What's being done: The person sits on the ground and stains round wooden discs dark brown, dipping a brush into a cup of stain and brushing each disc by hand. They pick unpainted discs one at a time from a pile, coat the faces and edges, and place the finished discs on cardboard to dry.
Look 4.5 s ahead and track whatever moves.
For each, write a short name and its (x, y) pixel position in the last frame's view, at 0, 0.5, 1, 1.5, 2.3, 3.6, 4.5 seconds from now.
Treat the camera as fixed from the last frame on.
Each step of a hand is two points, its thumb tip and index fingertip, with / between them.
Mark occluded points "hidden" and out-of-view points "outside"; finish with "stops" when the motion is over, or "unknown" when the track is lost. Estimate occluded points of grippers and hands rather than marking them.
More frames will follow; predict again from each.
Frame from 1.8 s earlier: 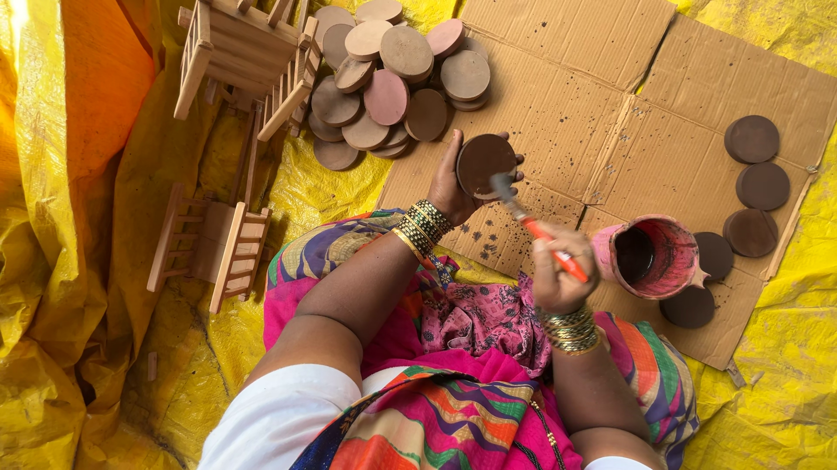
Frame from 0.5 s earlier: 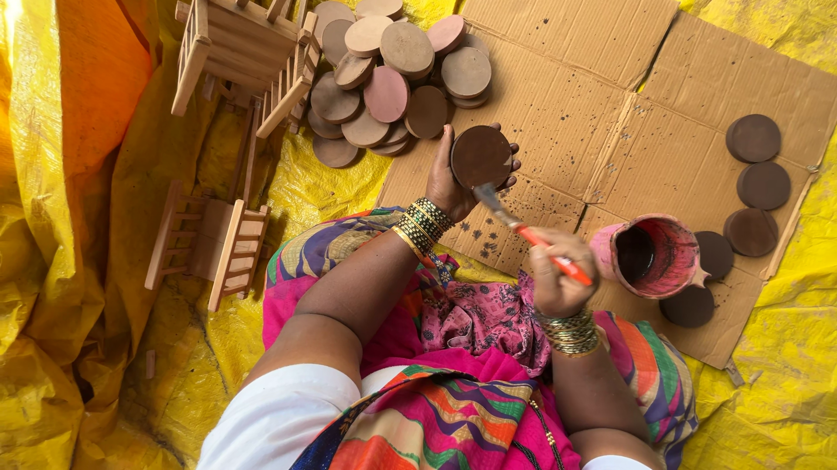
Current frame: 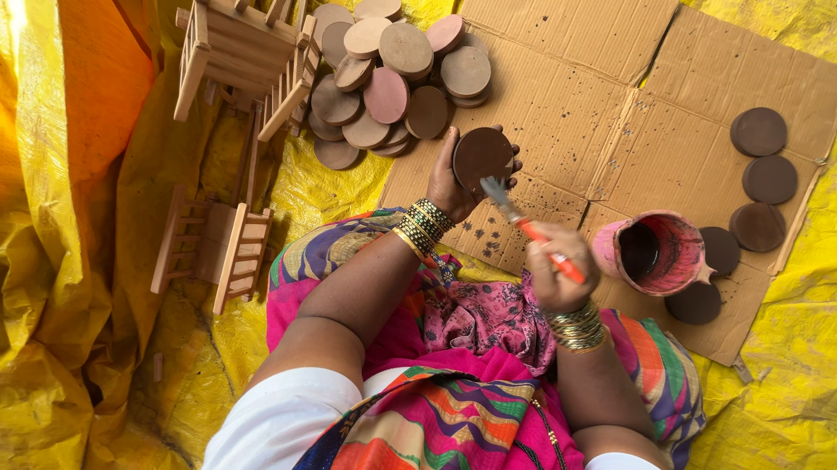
paintbrush with orange handle: (530, 228) (558, 212) (566, 213) (505, 239) (559, 222) (542, 213) (509, 226)
dark brown wooden disc: (483, 161) (496, 174) (500, 176) (486, 162) (481, 156) (501, 180) (497, 175)
left hand: (451, 125)/(504, 127) (472, 133)/(520, 144) (474, 134)/(525, 147) (453, 126)/(505, 131) (442, 126)/(496, 126) (478, 138)/(528, 153) (471, 133)/(522, 145)
right hand: (539, 242)/(550, 244) (561, 228)/(572, 233) (569, 229)/(579, 234) (512, 255)/(522, 259) (563, 232)/(575, 237) (536, 233)/(544, 234) (515, 245)/(526, 245)

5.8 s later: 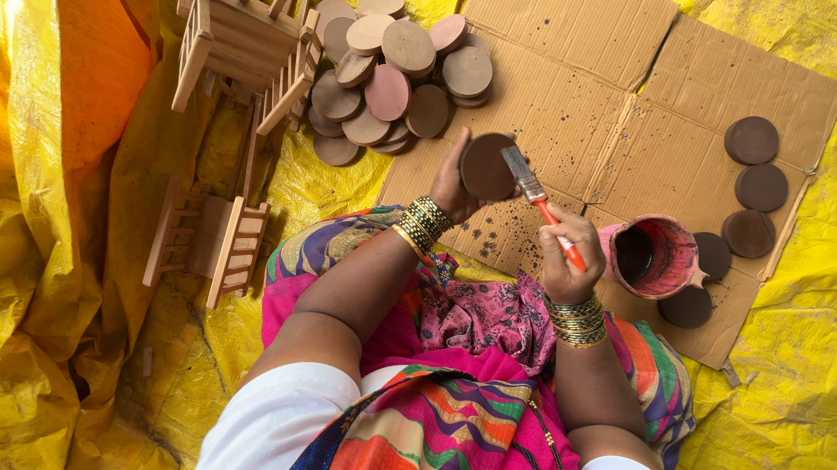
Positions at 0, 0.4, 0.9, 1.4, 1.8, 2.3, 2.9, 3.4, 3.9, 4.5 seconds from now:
paintbrush with orange handle: (543, 208) (536, 219) (522, 227) (533, 219) (563, 207) (553, 221) (564, 213) (564, 217) (556, 226) (574, 213)
right hand: (542, 228)/(548, 228) (541, 235)/(547, 235) (531, 248)/(538, 244) (539, 240)/(546, 238) (569, 226)/(576, 225) (562, 236)/(568, 234) (569, 231)/(577, 232) (572, 236)/(578, 234) (567, 243)/(570, 241) (580, 234)/(582, 231)

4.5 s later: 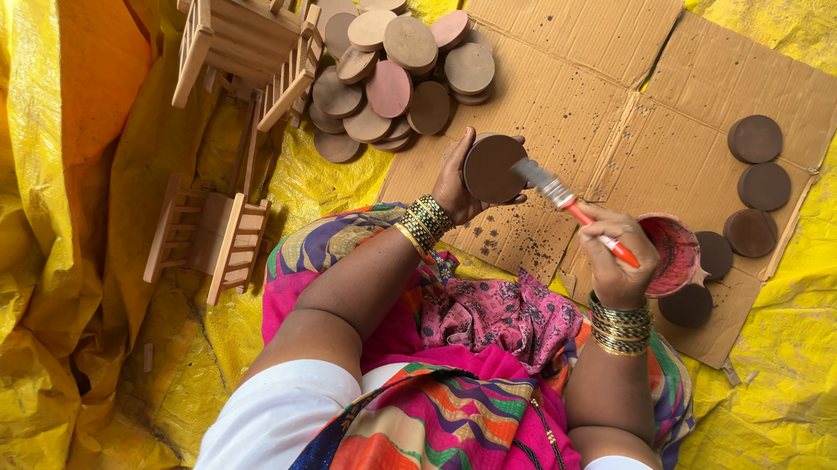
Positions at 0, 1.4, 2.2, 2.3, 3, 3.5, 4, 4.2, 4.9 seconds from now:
paintbrush with orange handle: (575, 211) (563, 207) (576, 204) (579, 201) (591, 197) (556, 213) (545, 216) (565, 199) (550, 212)
left hand: (469, 127)/(522, 142) (474, 133)/(524, 148) (474, 135)/(510, 151) (473, 135)/(506, 154) (482, 139)/(495, 149) stops
right hand: (581, 233)/(584, 230) (566, 229)/(569, 227) (583, 222)/(585, 217) (586, 219)/(589, 213) (601, 214)/(605, 207) (567, 232)/(570, 229) (557, 235)/(559, 232) (566, 220)/(567, 217) (562, 233)/(563, 230)

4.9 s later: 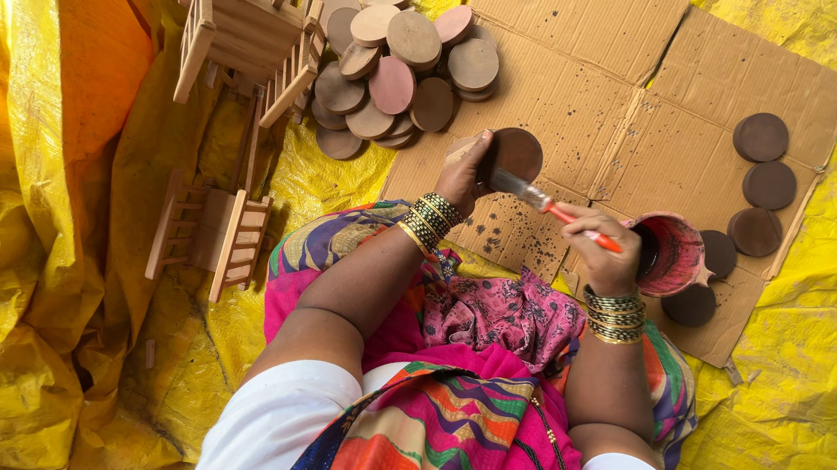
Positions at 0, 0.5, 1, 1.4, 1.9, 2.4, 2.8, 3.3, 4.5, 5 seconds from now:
paintbrush with orange handle: (553, 210) (565, 206) (568, 212) (573, 210) (581, 204) (595, 200) (561, 199) (544, 205) (552, 205) (577, 208)
right hand: (565, 231)/(566, 228) (574, 226)/(575, 225) (578, 231)/(577, 229) (582, 230)/(583, 227) (587, 226)/(589, 224) (593, 220)/(596, 220) (559, 221)/(563, 222) (547, 228)/(551, 227) (559, 226)/(562, 226) (585, 228)/(587, 226)

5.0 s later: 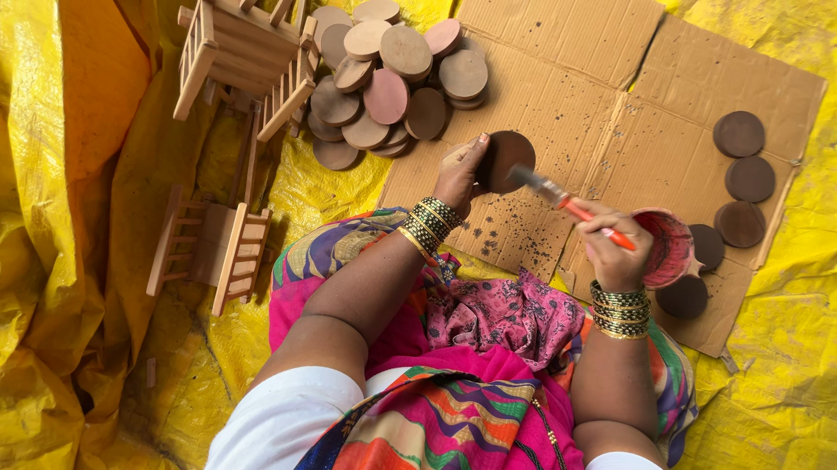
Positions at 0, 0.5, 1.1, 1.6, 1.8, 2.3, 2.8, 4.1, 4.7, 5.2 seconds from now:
paintbrush with orange handle: (570, 208) (576, 229) (531, 202) (514, 200) hidden hidden hidden (614, 239) (632, 231) (642, 234)
dark brown wooden disc: (504, 162) (496, 162) (464, 165) (656, 180) (692, 170) (688, 186) (691, 193) stops
unpainted wooden disc: hidden hidden hidden hidden hidden (487, 169) (487, 169) (444, 169) (453, 162) (409, 161)
left hand: (483, 138)/(498, 150) (476, 136)/(485, 145) (438, 132)/(438, 125) (621, 136)/(616, 126) (679, 136)/(662, 130) (676, 174)/(652, 172) (701, 148)/(669, 109) (454, 195)/(441, 134) (473, 178)/(440, 123) (430, 130)/(411, 123)
right hand: (579, 227)/(581, 225) (580, 245)/(579, 246) (519, 198)/(521, 198) (511, 185)/(513, 185) (505, 186)/(509, 179) (485, 201)/(486, 187) (475, 203)/(473, 184) (609, 238)/(610, 234) (624, 222)/(625, 218) (633, 220)/(639, 215)

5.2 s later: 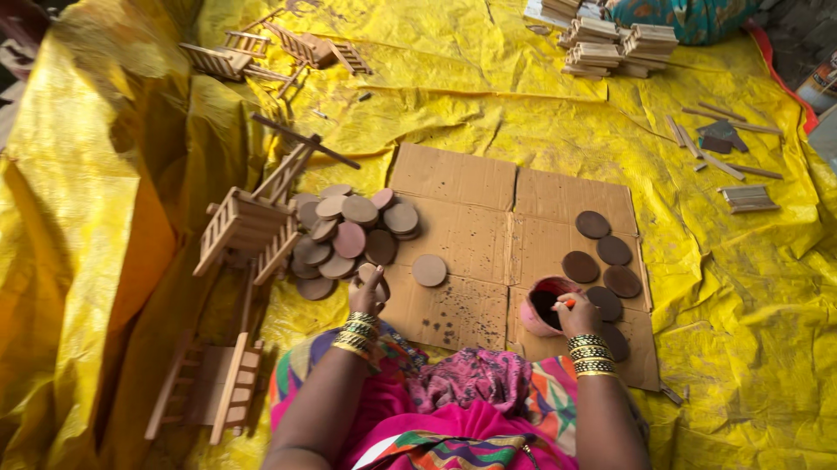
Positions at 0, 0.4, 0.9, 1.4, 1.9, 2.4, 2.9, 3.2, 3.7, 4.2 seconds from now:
paintbrush with orange handle: (561, 304) (561, 305) (564, 312) (559, 317) (557, 322) (565, 309) (584, 314) (615, 314) (621, 321) (610, 314)
unpainted wooden disc: (373, 281) (375, 271) (381, 276) (387, 277) (394, 266) (386, 259) (379, 258) (375, 260) (379, 263) (382, 275)
left hand: (385, 257)/(370, 259) (387, 249)/(367, 253) (392, 255)/(367, 262) (398, 263)/(370, 265) (409, 251)/(379, 253) (399, 240)/(374, 244) (389, 237)/(378, 239) (381, 240)/(372, 237) (378, 245)/(372, 240) (383, 249)/(379, 250)
right hand: (550, 295)/(553, 291) (548, 295)/(551, 289) (554, 301)/(558, 297) (552, 315)/(550, 313) (551, 311)/(554, 308) (553, 298)/(559, 295) (595, 301)/(601, 301) (624, 300)/(634, 302) (634, 308)/(642, 312) (614, 312)/(619, 310)

